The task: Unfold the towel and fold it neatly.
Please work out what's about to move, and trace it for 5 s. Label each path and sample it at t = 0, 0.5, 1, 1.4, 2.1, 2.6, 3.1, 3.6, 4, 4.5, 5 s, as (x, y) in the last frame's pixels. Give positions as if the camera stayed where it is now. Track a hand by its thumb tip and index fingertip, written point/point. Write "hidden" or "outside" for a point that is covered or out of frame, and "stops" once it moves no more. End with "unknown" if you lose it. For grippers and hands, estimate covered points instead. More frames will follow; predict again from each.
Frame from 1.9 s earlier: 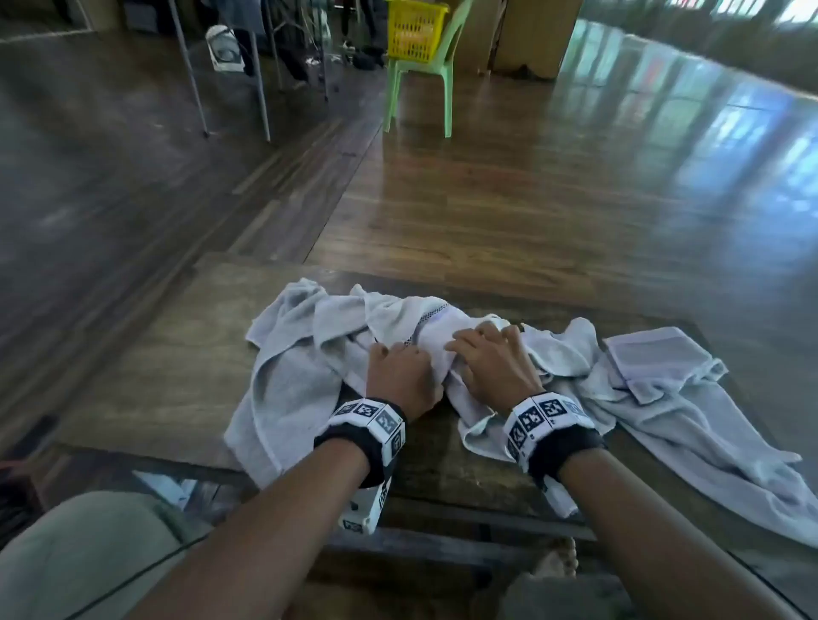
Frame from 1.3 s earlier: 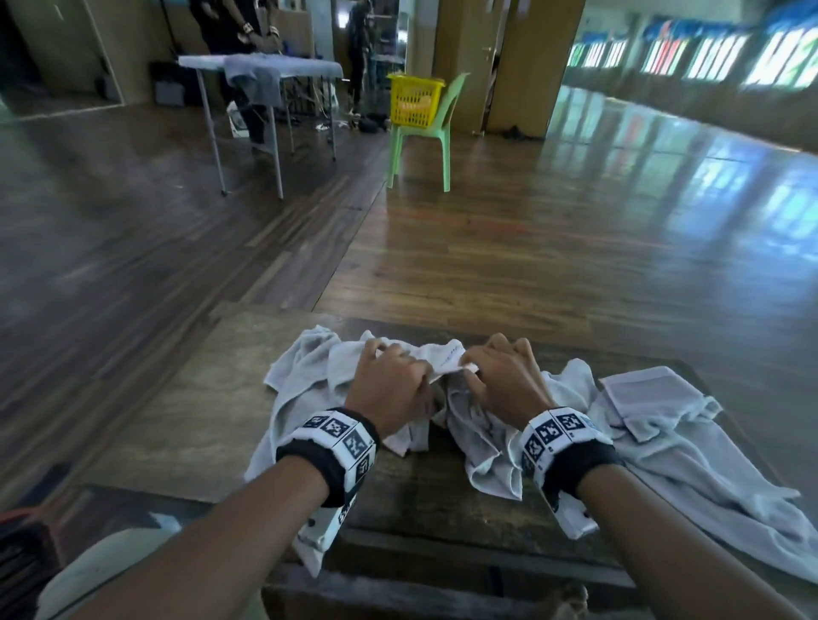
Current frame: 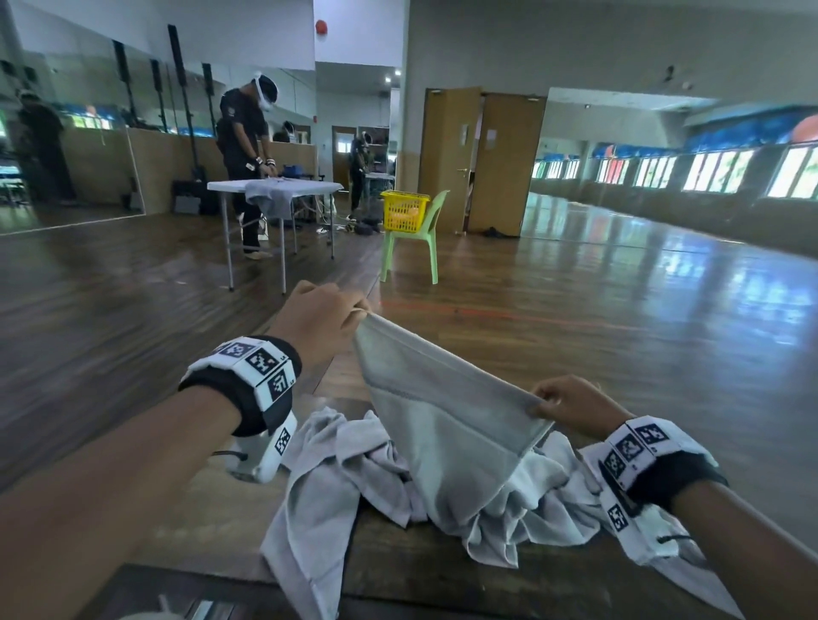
light grey towel with checkered stripe: (454, 435) (457, 350) (481, 277) (457, 287) (428, 410) (419, 504) (427, 495) (428, 494) (424, 494) (425, 494) (427, 483)
left hand: (361, 303)/(367, 310) (330, 145)/(333, 159) outside outside (332, 245)/(333, 248) (317, 534)/(309, 540) (332, 535)/(336, 539) (337, 523)/(336, 531) (332, 562)/(340, 556) (335, 568)/(339, 561) (336, 541)/(336, 543)
right hand: (529, 407)/(525, 411) (596, 186)/(595, 184) outside (669, 2)/(678, 2) (523, 250)/(526, 254) (535, 552)/(524, 547) (521, 547)/(512, 549) (539, 552)/(530, 543) (530, 582)/(519, 578) (530, 570)/(518, 568) (539, 562)/(533, 553)

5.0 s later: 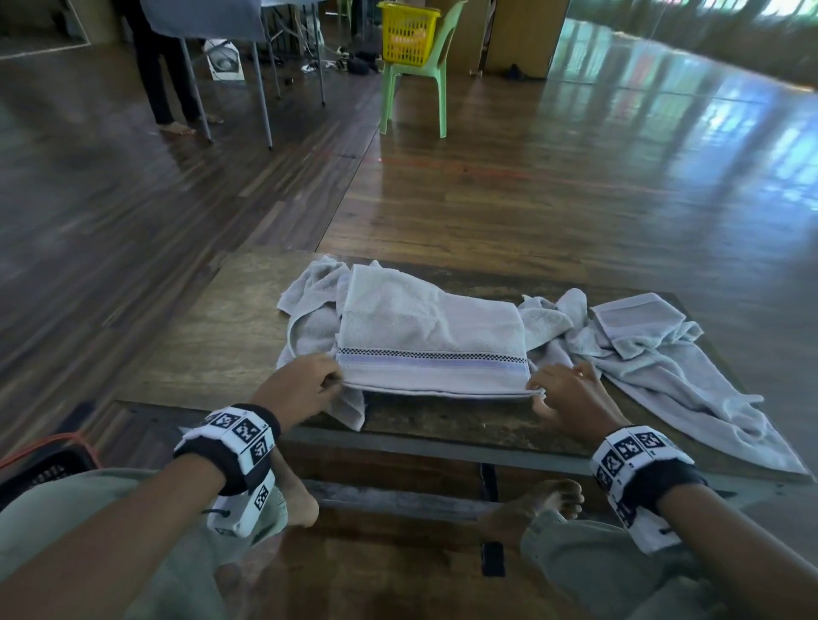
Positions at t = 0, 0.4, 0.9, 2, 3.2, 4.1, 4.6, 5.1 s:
light grey towel with checkered stripe: (432, 335) (446, 274) (478, 269) (449, 392) (445, 382) (454, 392) (444, 421) (439, 425)
left hand: (340, 385)/(340, 387) (321, 220)/(328, 217) (320, 111)/(328, 111) (346, 439)/(344, 431) (345, 447)/(343, 419) (333, 355)/(334, 357) (357, 362)/(353, 368) (408, 369)/(407, 368)
right hand: (541, 405)/(535, 398) (589, 241)/(582, 238) (685, 148)/(678, 141) (567, 443)/(556, 433) (537, 463)/(535, 428) (587, 375)/(579, 375) (538, 385)/(534, 389) (468, 386)/(464, 387)

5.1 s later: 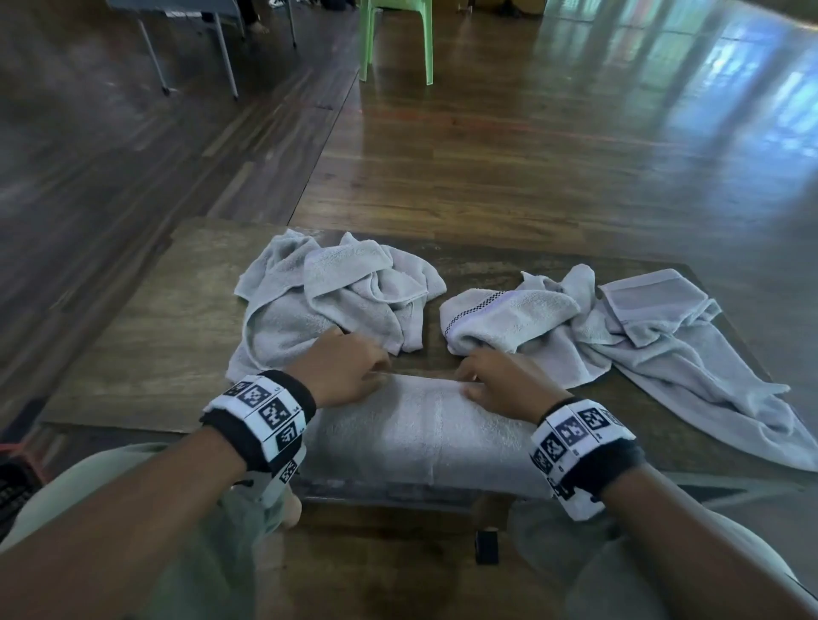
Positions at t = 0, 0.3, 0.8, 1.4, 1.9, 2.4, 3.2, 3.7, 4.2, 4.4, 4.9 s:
light grey towel with checkered stripe: (428, 435) (428, 435) (428, 435) (431, 431) (405, 416) (359, 392) (386, 403) (350, 388) (328, 387) stops
left hand: (391, 372)/(390, 368) (383, 377)/(373, 377) (381, 373)/(376, 377) (336, 366)/(338, 372) (389, 402)/(373, 369) (428, 447)/(426, 426) (474, 488)/(468, 473) (375, 420)/(363, 431) (255, 390)/(254, 402) (253, 388)/(250, 404) (257, 390)/(253, 383)
right hand: (461, 388)/(457, 388) (460, 381)/(463, 387) (468, 381)/(466, 385) (525, 385)/(526, 389) (443, 429)/(441, 400) (483, 367)/(478, 364) (503, 380)/(510, 384) (468, 348)/(444, 327) (318, 321)/(319, 320) (315, 322)/(316, 324) (314, 327)/(306, 319)

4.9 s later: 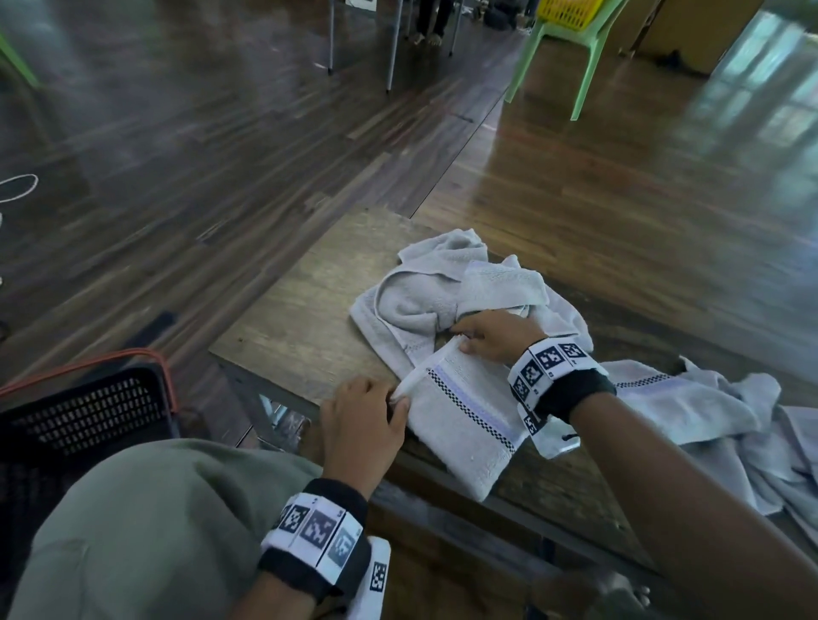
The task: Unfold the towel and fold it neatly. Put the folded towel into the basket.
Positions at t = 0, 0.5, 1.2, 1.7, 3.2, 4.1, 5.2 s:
light grey towel with checkered stripe: (463, 415) (473, 425) (541, 414) (560, 492) (571, 492) (561, 485) (712, 521)
left hand: (405, 394)/(396, 383) (412, 400)/(403, 405) (490, 362)/(495, 352) (536, 411)/(529, 411) (575, 475)/(557, 420) (528, 452)/(503, 433) (661, 453)/(624, 375)
right hand: (459, 345)/(449, 333) (464, 360)/(464, 342) (604, 388)/(606, 368) (614, 449)/(617, 442) (600, 484)/(598, 449) (621, 479)/(616, 507) outside

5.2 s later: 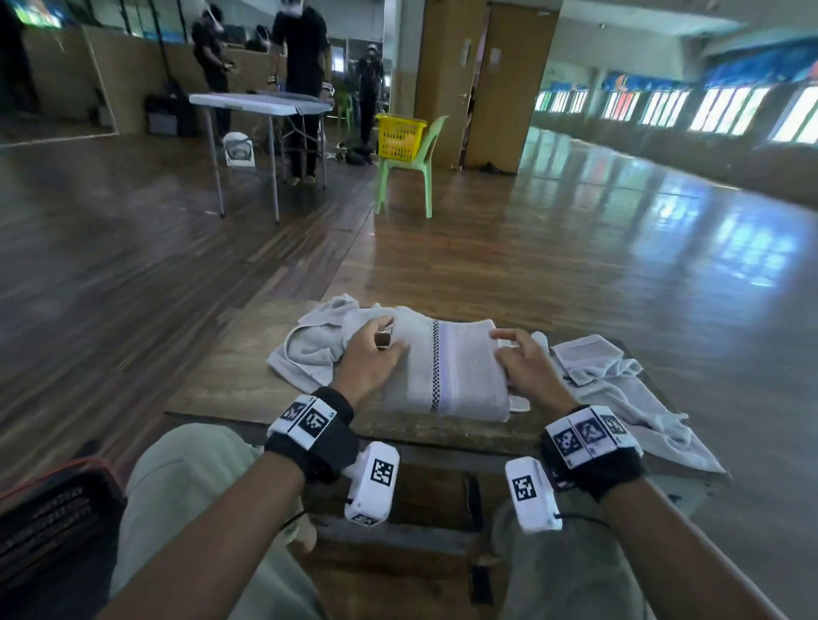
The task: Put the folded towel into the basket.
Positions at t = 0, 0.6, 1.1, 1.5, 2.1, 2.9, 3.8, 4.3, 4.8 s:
light grey towel with checkered stripe: (447, 367) (411, 352) (116, 417) outside (46, 596) (62, 579) (65, 593) (65, 593) hidden
left hand: (408, 338)/(395, 317) (354, 321)/(354, 298) (1, 426)/outside outside outside (35, 601)/(23, 573) (21, 592)/(13, 608) outside (121, 346)/(104, 353)
right hand: (499, 350)/(487, 337) (474, 332)/(457, 314) (193, 361)/(168, 349) (6, 465)/outside (92, 557)/(86, 550) (96, 564)/(86, 546) (75, 568)/(85, 570) outside/(14, 405) (190, 348)/(211, 335)

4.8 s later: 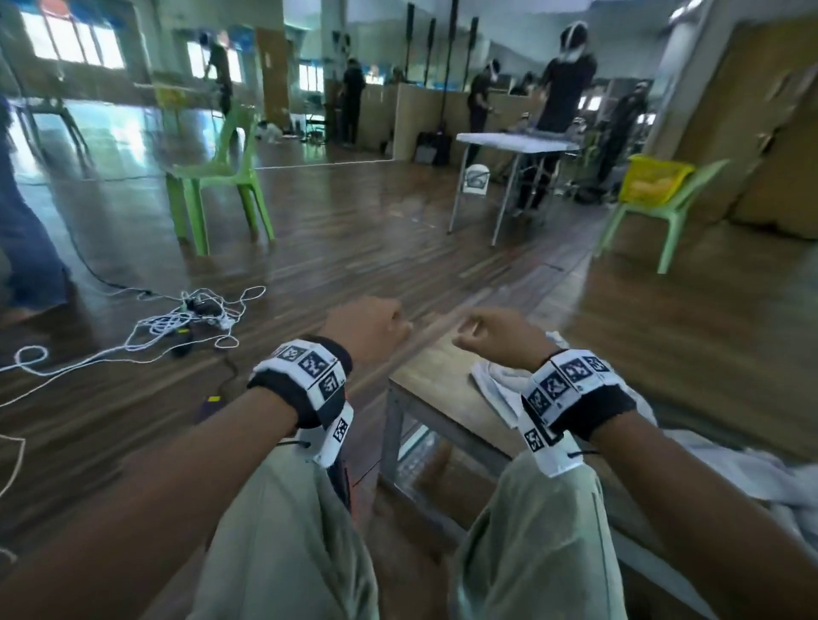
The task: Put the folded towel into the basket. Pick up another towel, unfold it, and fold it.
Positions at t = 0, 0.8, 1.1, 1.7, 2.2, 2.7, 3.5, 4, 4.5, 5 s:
light grey towel with checkered stripe: (531, 359) (531, 359) (591, 377) (585, 378) (664, 341) (719, 317) (774, 205) (711, 256) (654, 338) (604, 419)
left hand: (411, 322)/(397, 323) (561, 385)/(549, 395) (553, 374)/(550, 379) (563, 362)/(560, 366) (616, 291)/(610, 290) (635, 140)/(628, 149) outside (629, 62)/(623, 68) (602, 183)/(602, 181) (522, 402)/(513, 403)
right hand: (450, 340)/(462, 335) (639, 424)/(634, 431) (597, 390)/(592, 387) (586, 372)/(590, 381) (732, 265)/(721, 271) outside outside outside outside (701, 494)/(697, 495)

